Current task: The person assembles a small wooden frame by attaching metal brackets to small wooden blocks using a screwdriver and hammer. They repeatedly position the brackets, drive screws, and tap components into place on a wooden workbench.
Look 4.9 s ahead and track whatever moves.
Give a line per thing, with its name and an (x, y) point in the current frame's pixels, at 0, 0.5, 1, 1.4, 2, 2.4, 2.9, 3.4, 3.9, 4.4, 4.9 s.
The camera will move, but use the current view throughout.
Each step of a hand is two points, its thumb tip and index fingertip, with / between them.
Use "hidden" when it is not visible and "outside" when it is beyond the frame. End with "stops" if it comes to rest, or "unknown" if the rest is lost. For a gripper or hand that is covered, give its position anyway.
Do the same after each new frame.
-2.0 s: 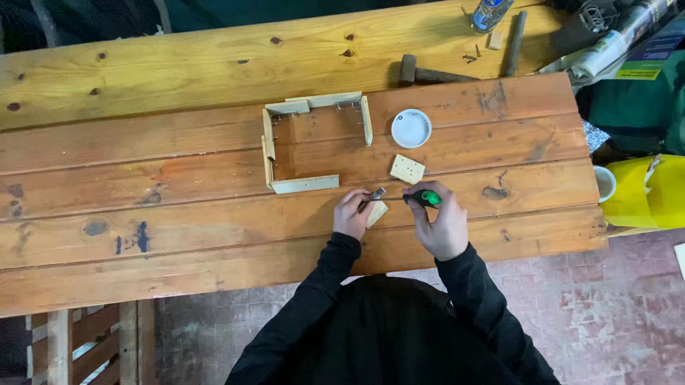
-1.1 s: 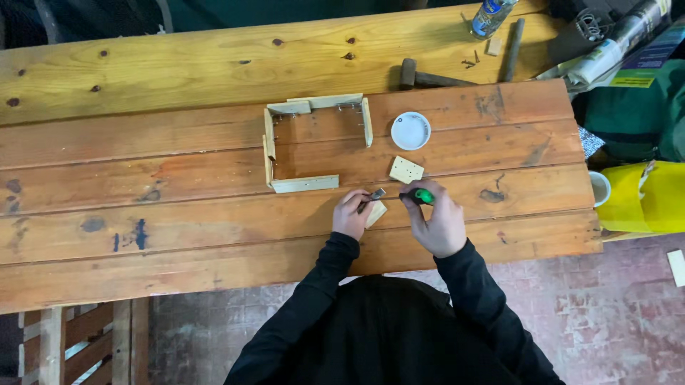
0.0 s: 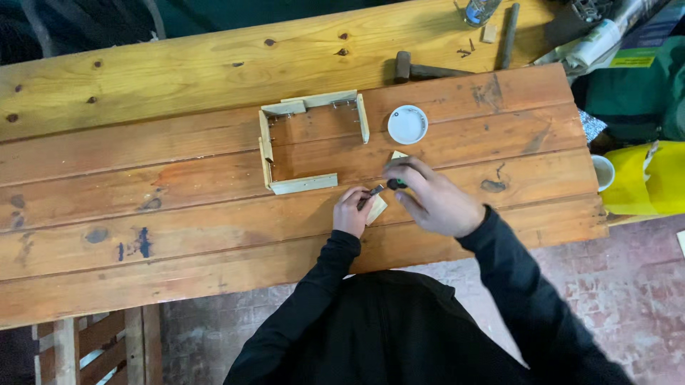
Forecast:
right hand: (393, 191)/(383, 174) (393, 182)/(386, 176) (386, 190)/(410, 182) (386, 191)/(395, 180) (379, 183)/(396, 163) (376, 173)/(415, 169) (389, 178)/(405, 165) (382, 186)/(405, 173) (386, 184)/(400, 174) (384, 183)/(392, 175) (390, 186)/(395, 179)

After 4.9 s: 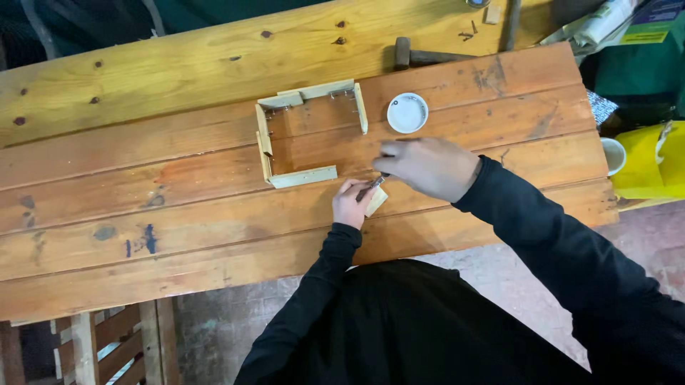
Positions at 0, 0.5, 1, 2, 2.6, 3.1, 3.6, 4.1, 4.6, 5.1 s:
right hand: (387, 176)/(392, 169) (394, 173)/(397, 177) (391, 171)/(384, 173) (377, 175)/(391, 154) (395, 175)/(389, 165) (392, 172)/(401, 159) (393, 176)/(392, 169) (393, 176)/(394, 176) (387, 179)/(393, 179) (395, 180)/(391, 183)

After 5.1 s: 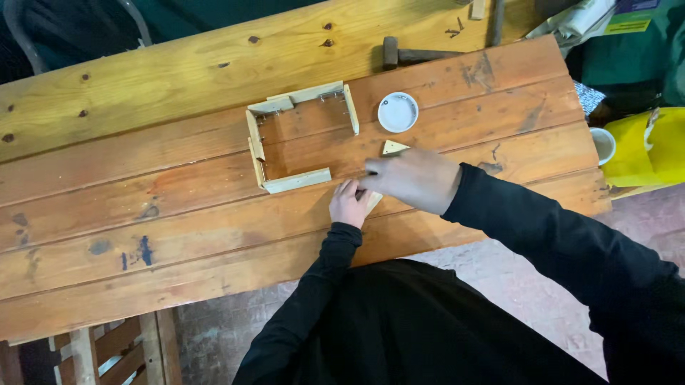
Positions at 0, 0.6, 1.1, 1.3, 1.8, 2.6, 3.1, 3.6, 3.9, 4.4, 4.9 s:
green and black screwdriver: (371, 174) (378, 172) (377, 171) (377, 170) (383, 176) (393, 185) (408, 180) (400, 184) (398, 182) (388, 175) (382, 190)
right hand: (387, 181)/(382, 184) (377, 175)/(396, 172) (379, 178)/(380, 175) (381, 183)/(367, 162) (375, 199)/(376, 178) (397, 191)/(395, 180) (410, 188)/(412, 172) (408, 189)/(404, 181) (401, 183)/(409, 177) (390, 192)/(383, 190) (394, 199)/(394, 194)

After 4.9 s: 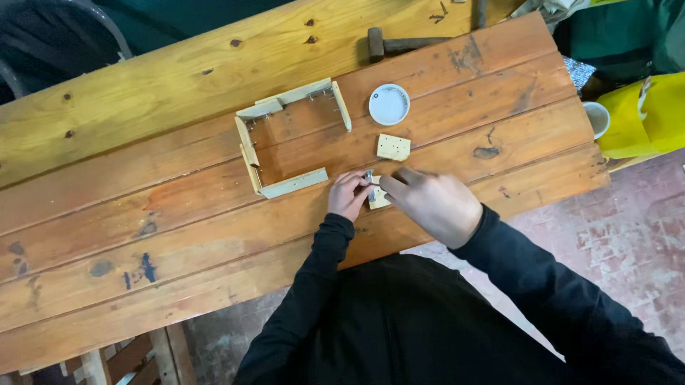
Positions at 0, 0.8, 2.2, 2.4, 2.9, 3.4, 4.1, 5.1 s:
green and black screwdriver: (381, 186) (393, 189) (386, 185) (390, 185) (401, 177) (396, 183) stops
right hand: (394, 194)/(394, 188) (383, 204)/(389, 167) (395, 191)/(397, 192) (391, 188)/(396, 182) (397, 181)/(408, 171) (387, 185)/(405, 178) (399, 192)/(398, 182) (400, 192)/(404, 183)

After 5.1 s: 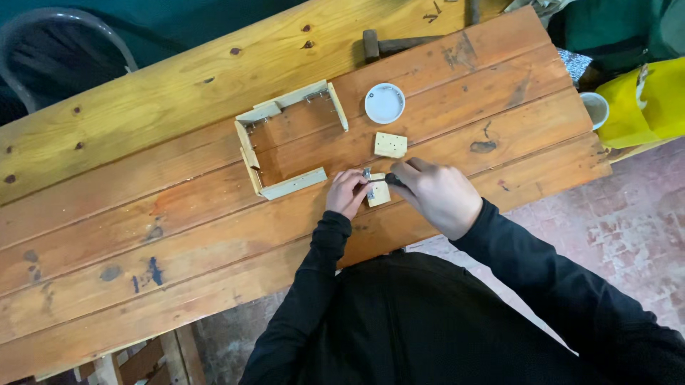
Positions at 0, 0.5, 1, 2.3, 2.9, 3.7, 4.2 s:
green and black screwdriver: (392, 179) (387, 179) (376, 178) (380, 165) (394, 171) (390, 174) (387, 167)
right hand: (395, 186)/(398, 177) (399, 191)/(394, 183) (382, 178)/(388, 179) (395, 177)/(388, 181) (393, 183)/(402, 156) (383, 177)/(410, 172) (400, 175)/(398, 181)

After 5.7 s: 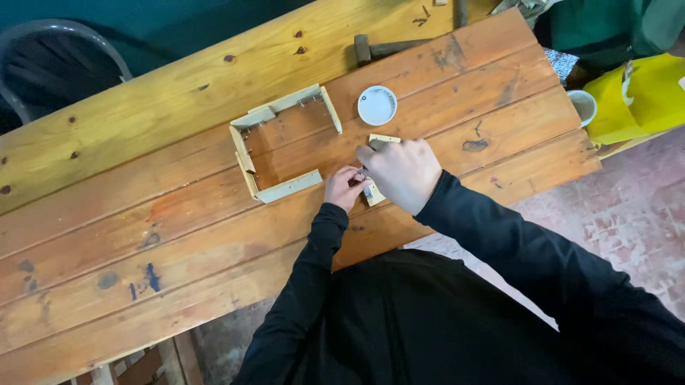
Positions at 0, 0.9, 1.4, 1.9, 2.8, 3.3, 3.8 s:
green and black screwdriver: (365, 169) (380, 164) (378, 167) (369, 167) (365, 166) (367, 158) (364, 155)
right hand: (375, 174)/(375, 163) (378, 172)/(381, 154) (374, 173)/(372, 159) (369, 170)/(369, 162) (364, 174)/(372, 160) (359, 171)/(364, 150) (363, 160)/(371, 154)

